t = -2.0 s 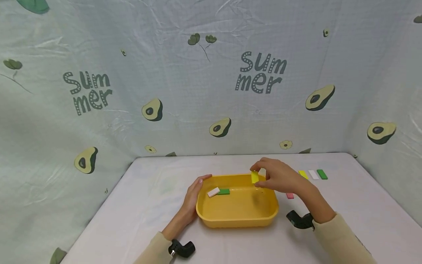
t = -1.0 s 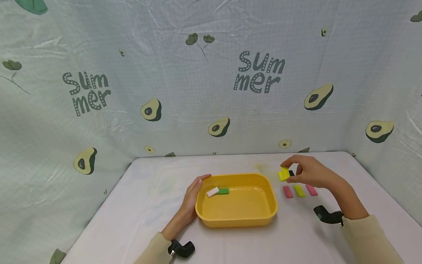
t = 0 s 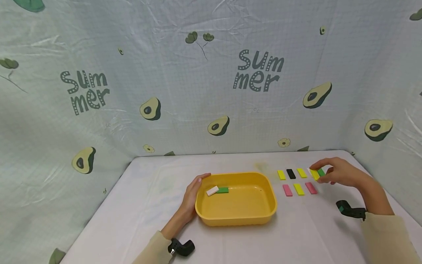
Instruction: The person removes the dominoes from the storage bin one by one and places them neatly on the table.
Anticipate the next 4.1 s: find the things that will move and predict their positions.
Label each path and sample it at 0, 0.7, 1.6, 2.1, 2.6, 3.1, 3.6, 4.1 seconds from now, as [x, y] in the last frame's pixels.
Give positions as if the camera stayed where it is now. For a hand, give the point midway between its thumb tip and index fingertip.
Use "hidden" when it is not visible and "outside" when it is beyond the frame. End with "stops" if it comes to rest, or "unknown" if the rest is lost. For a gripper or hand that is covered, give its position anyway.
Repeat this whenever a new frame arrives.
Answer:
yellow domino: [315, 175] [322, 182] [323, 187] stops
right hand: [310, 175] [318, 182] [318, 186] [319, 186] [317, 182] [309, 173] [296, 167] [285, 167]

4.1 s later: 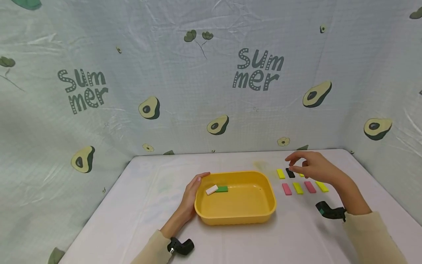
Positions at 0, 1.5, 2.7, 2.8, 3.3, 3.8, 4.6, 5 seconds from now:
green domino: [222, 189] [222, 189] [226, 194] [226, 194] [226, 197] stops
right hand: [284, 166] [222, 185] [224, 195] [224, 195] [224, 198] stops

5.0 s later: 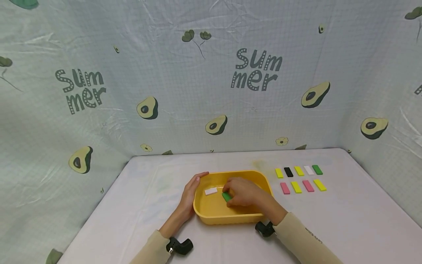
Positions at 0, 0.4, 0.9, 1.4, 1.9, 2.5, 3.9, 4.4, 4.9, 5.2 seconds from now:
green domino: [227, 197] [226, 193] [228, 188] [234, 182] [243, 176] [252, 170] [301, 164] [321, 168] [330, 176] [330, 182]
right hand: [222, 199] [221, 195] [223, 191] [229, 185] [238, 179] [247, 173] [295, 167] [315, 168] [325, 177] [325, 181]

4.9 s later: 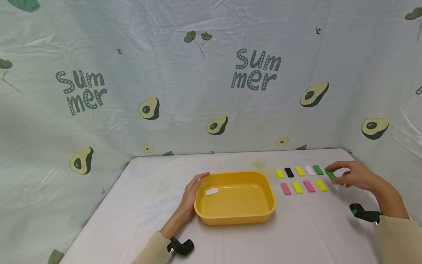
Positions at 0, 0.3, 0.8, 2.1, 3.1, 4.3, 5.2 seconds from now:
green domino: [330, 175] [331, 180] [331, 183] stops
right hand: [325, 176] [325, 180] [326, 183] [326, 176] [284, 164] [212, 189] [215, 198]

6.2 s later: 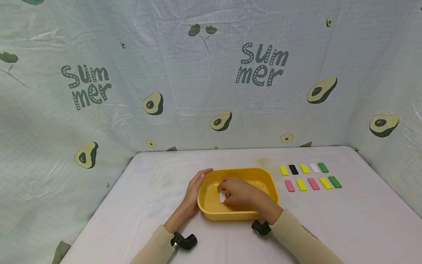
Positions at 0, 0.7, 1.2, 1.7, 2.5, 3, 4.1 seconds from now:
white domino: [222, 197] [223, 194] [227, 186] [233, 182] [269, 178] [287, 185] [299, 206]
right hand: [217, 198] [218, 196] [223, 188] [229, 184] [265, 180] [281, 186] [294, 206]

